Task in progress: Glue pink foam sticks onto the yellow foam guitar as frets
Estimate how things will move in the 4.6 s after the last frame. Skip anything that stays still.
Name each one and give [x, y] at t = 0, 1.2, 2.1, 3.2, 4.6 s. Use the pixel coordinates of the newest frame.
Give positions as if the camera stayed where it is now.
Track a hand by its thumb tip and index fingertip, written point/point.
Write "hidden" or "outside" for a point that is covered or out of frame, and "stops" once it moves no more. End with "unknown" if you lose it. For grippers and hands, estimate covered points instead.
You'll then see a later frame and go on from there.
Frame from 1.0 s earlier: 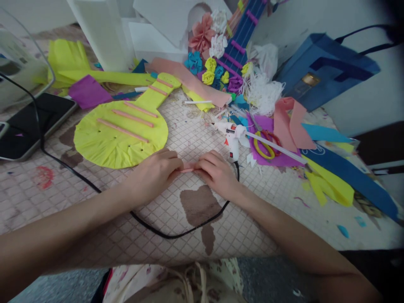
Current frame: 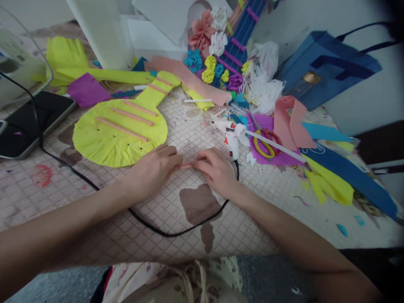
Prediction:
pink rolled stick: [186, 165] [186, 162] [186, 160] [185, 172] [193, 159]
left hand: [181, 165]/[177, 171] [182, 161]/[178, 167] [182, 162]/[177, 165] [192, 172]/[188, 179] [194, 158]/[190, 161]
right hand: [199, 166]/[193, 169] [196, 167]/[190, 166] [195, 161]/[192, 164] [195, 176]/[194, 170] [215, 170]/[212, 168]

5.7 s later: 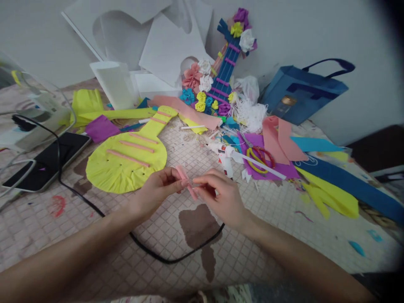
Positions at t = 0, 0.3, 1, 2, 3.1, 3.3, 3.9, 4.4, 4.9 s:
pink rolled stick: [187, 183] [188, 184] [182, 190] [176, 185] [177, 185] [176, 183] [176, 187] stops
white hot glue gun: [225, 153] [225, 153] [225, 153] [225, 153] [228, 154] [222, 169] [215, 179] [218, 179] [215, 181]
left hand: [189, 181]/[186, 185] [190, 184]/[186, 187] [185, 189]/[180, 190] [179, 182]/[176, 182] [180, 181]/[176, 181] [180, 182]/[175, 181] [180, 186]/[174, 182] [179, 183]/[173, 180] [179, 187]/[174, 183]
right hand: [198, 186]/[194, 186] [196, 191]/[190, 194] [230, 172]/[232, 189] [247, 167]/[243, 171] [224, 170]/[221, 170] [221, 186]/[213, 184] [214, 193]/[208, 186] [216, 194]/[212, 191] [214, 196]/[212, 193]

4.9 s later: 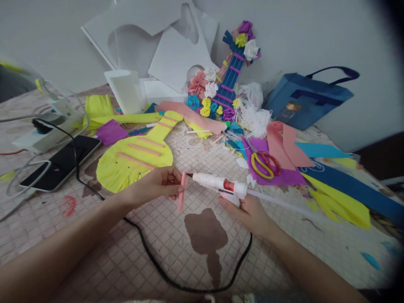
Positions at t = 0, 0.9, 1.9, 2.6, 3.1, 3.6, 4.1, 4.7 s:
white hot glue gun: [222, 185] [214, 199] [215, 198] [221, 188] [221, 188] [221, 195] [223, 187] [235, 157]
left hand: [187, 190]/[181, 186] [182, 183]/[177, 179] [180, 181]/[176, 177] [183, 195]/[181, 190] [183, 194]/[181, 188] [181, 190]/[179, 186] [181, 195]/[179, 190] [190, 187]/[188, 183]
right hand: [221, 200]/[218, 197] [217, 212]/[223, 213] [216, 211]/[224, 213] [220, 202]/[221, 202] [220, 202]/[219, 203] [220, 207]/[227, 211] [221, 200]/[221, 200] [231, 171]/[234, 169]

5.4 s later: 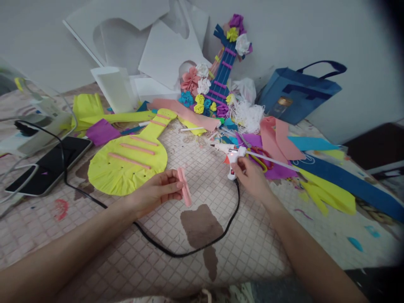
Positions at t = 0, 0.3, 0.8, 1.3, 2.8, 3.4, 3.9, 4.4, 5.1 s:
pink rolled stick: [184, 186] [184, 187] [186, 188] [186, 188] [189, 187] [189, 187] [186, 184] [184, 182] [193, 199]
white hot glue gun: [230, 152] [222, 156] [227, 154] [224, 156] stops
left hand: [185, 185]/[184, 181] [185, 185]/[185, 182] [186, 186]/[185, 184] [186, 186]/[186, 183] [187, 186]/[187, 183] [187, 186]/[189, 183] [188, 185]/[187, 183] [184, 180]/[182, 179] [194, 196]/[195, 194]
right hand: [232, 165]/[234, 166] [224, 170]/[226, 166] [229, 167]/[230, 171] [226, 169]/[226, 165] [194, 215]/[185, 183] [192, 216]/[187, 179] [190, 214]/[184, 181] [191, 212]/[187, 180] [197, 203]/[195, 189]

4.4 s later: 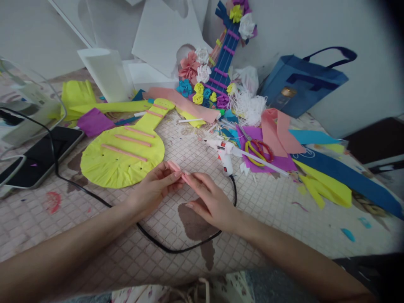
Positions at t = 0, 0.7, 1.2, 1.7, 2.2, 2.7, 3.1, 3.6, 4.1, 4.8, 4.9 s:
pink rolled stick: [181, 175] [191, 191] [193, 203] [191, 205] [190, 202] [192, 196] stops
left hand: [181, 173]/[179, 172] [192, 189]/[193, 187] [197, 200]/[200, 198] [195, 199]/[200, 197] [202, 197]/[193, 202] [198, 197]/[191, 207] [199, 198]/[190, 205] [196, 190]/[191, 205] [193, 198]/[188, 207] [193, 197]/[196, 204] [197, 194]/[199, 203]
right hand: [189, 205]/[184, 173] [195, 196]/[192, 182] [197, 188]/[195, 181] [199, 184]/[200, 187] [196, 186]/[202, 192] [205, 177]/[202, 184] [199, 182]/[195, 194] [200, 181]/[203, 191] stops

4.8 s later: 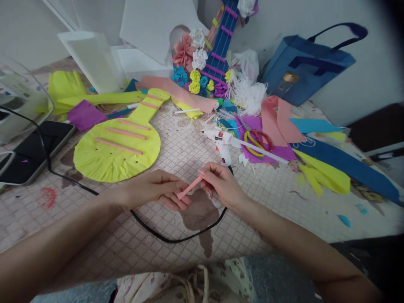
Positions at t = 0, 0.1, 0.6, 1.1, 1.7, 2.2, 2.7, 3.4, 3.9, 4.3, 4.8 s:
pink rolled stick: [191, 187] [189, 188] [187, 188] [187, 188] [187, 187] [189, 188] [186, 182] [179, 175] [173, 167] stops
white hot glue gun: [222, 138] [222, 138] [222, 138] [222, 138] [222, 138] [222, 138] [222, 138] [224, 138] [218, 157] stops
left hand: [189, 188]/[193, 195] [193, 185]/[196, 195] [197, 185]/[198, 194] [195, 186]/[196, 192] [195, 185]/[195, 188] [196, 187]/[197, 189] [193, 179]/[189, 184] [185, 170]/[184, 178] [179, 164]/[177, 171] stops
right hand: [199, 170]/[205, 180] [198, 171]/[203, 182] [201, 168]/[195, 182] [198, 173]/[195, 180] [202, 177]/[192, 173] [200, 175]/[193, 172] [208, 166]/[217, 182] [221, 153]/[222, 156] [217, 172]/[220, 178] [215, 173]/[217, 178] [217, 172]/[220, 180]

